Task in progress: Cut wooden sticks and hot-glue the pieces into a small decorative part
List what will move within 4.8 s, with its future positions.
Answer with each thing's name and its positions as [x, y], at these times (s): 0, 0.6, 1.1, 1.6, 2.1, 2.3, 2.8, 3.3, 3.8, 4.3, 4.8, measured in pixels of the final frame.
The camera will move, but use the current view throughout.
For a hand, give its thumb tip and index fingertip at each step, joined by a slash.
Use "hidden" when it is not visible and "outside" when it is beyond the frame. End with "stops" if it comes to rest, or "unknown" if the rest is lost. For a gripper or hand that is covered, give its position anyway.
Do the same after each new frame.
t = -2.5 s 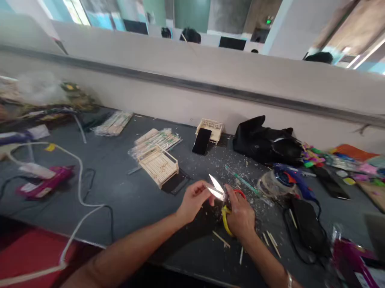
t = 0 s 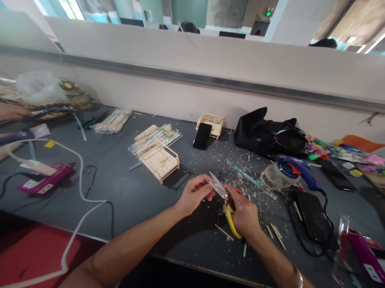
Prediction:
scissors with yellow and red handles: [227, 198] [228, 198] [236, 192] [233, 194] [226, 198] [226, 198] [226, 200] [226, 199] [239, 190] stops
small wooden stick piece: [214, 186] [214, 187] [209, 179] [205, 177] [213, 187] [213, 186] [213, 187] [212, 185] [205, 177] [194, 177] hidden
left hand: [217, 185]/[213, 190] [218, 185]/[214, 192] [210, 176]/[208, 181] [207, 178]/[205, 179] [217, 185]/[214, 188] [216, 186]/[215, 188] [217, 185]/[212, 190] [218, 185]/[213, 191] [205, 177]/[204, 179] [190, 181]/[194, 182] [196, 181]/[197, 183]
right hand: [228, 202]/[222, 186] [231, 204]/[222, 192] [233, 192]/[230, 185] [230, 195]/[227, 186] [226, 200]/[222, 186] [227, 201]/[221, 186] [229, 203]/[222, 186] [230, 206]/[221, 194] [235, 191]/[233, 184] stops

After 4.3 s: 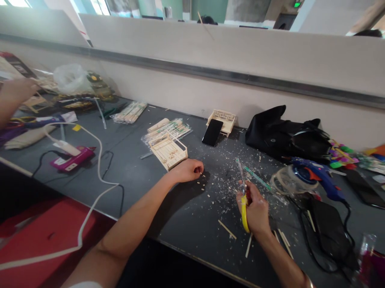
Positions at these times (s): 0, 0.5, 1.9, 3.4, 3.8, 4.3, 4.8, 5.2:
scissors with yellow and red handles: [245, 190] [243, 190] [232, 197] [233, 197] [242, 196] [233, 196] stops
left hand: [196, 175]/[200, 176] [203, 176]/[203, 179] [224, 180]/[217, 176] [227, 184]/[221, 185] [225, 179]/[221, 182] [226, 180]/[221, 185] stops
right hand: [240, 191]/[239, 183] [239, 191]/[237, 183] [233, 202]/[228, 185] [237, 207]/[230, 187] [240, 195]/[235, 185] [236, 199]/[231, 183] [236, 199]/[231, 180] [237, 204]/[232, 183]

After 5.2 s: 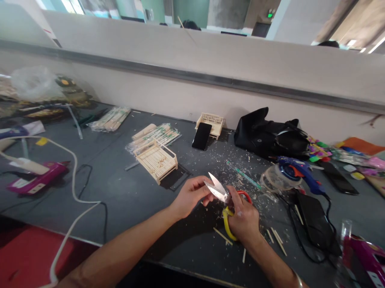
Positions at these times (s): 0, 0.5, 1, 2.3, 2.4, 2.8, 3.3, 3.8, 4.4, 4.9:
scissors with yellow and red handles: [227, 200] [227, 198] [227, 197] [226, 199] [225, 199] [229, 196] [239, 190] stops
small wooden stick piece: [214, 189] [215, 188] [215, 188] [212, 187] [212, 187] [214, 187] [193, 178] hidden hidden hidden
left hand: [218, 186]/[213, 192] [219, 189]/[213, 194] [218, 185]/[213, 194] [217, 186]/[210, 191] [217, 186]/[210, 192] [216, 186]/[211, 193] [190, 180]/[193, 181] [188, 180]/[191, 185] [189, 183]/[191, 186] [188, 184]/[193, 188]
right hand: [232, 207]/[225, 186] [232, 202]/[226, 183] [232, 202]/[225, 188] [229, 204]/[222, 189] [231, 206]/[222, 190] [230, 200]/[224, 190] [235, 191]/[232, 183] stops

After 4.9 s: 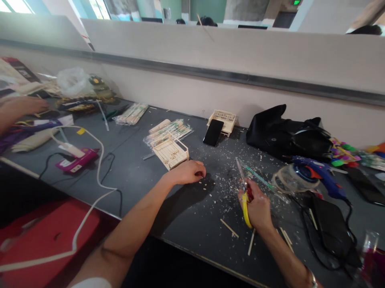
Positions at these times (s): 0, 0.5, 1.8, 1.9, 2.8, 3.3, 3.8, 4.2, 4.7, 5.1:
scissors with yellow and red handles: [245, 188] [244, 188] [234, 193] [234, 193] [234, 194] [234, 193] [234, 194] [241, 191] [235, 194] [234, 194]
small wooden stick piece: hidden [203, 176] [221, 180] [221, 179] [221, 179] [224, 180] [224, 180] [224, 178] [224, 181] [224, 181]
left hand: [198, 177]/[202, 181] [198, 182]/[199, 185] [221, 182]/[216, 179] [221, 183]/[217, 179] [223, 182]/[220, 183] [223, 185]/[223, 183] [225, 184]/[221, 184] [227, 178]/[224, 182] [226, 179]/[224, 186] [227, 180]/[223, 186]
right hand: [241, 189]/[239, 181] [241, 189]/[239, 182] [235, 197]/[232, 182] [235, 197]/[232, 181] [240, 203]/[231, 183] [239, 197]/[234, 177] [239, 201]/[232, 183] [242, 194]/[236, 183] [239, 198]/[233, 182] [238, 198]/[233, 181]

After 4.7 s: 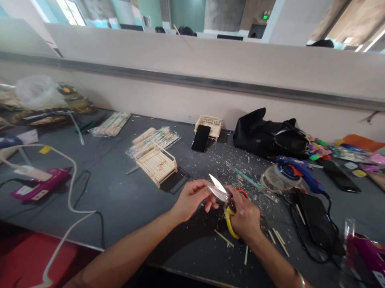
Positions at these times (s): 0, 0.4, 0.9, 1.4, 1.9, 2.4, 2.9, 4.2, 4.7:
scissors with yellow and red handles: [227, 200] [227, 200] [226, 201] [226, 200] [226, 201] [226, 202] [239, 191] [236, 192] [235, 197]
small wooden stick piece: [214, 190] [214, 190] [214, 190] [214, 190] [213, 190] [212, 191] [197, 184] hidden hidden
small wooden stick piece: hidden hidden hidden hidden hidden hidden hidden [204, 200] [214, 195]
left hand: [216, 188]/[215, 194] [217, 189]/[214, 195] [219, 189]/[215, 196] [217, 188]/[217, 194] [218, 189]/[216, 196] [218, 190]/[216, 198] [194, 187]/[195, 191] [199, 202]/[203, 204] [215, 196]/[211, 197]
right hand: [231, 203]/[225, 187] [231, 203]/[224, 187] [232, 206]/[224, 188] [233, 205]/[224, 188] [231, 203]/[224, 190] [231, 206]/[223, 193] [238, 192]/[235, 185] [235, 194]/[232, 185] [232, 196]/[228, 188]

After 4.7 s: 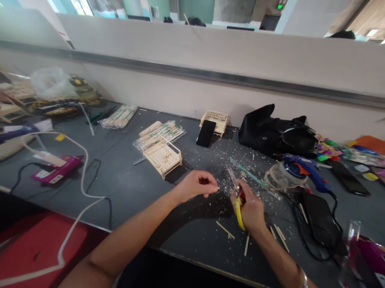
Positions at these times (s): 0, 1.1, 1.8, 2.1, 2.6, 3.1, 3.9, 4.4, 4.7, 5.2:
scissors with yellow and red handles: [238, 192] [229, 198] [227, 200] [228, 197] [228, 196] [228, 197] [230, 194] [230, 195] [228, 195] [237, 192]
right hand: [235, 190]/[231, 183] [229, 200]/[223, 183] [228, 204]/[221, 186] [230, 200]/[224, 184] [231, 201]/[226, 183] [233, 206]/[225, 187] [233, 196]/[227, 184] [233, 200]/[227, 182] [233, 201]/[226, 181] [236, 194]/[232, 185]

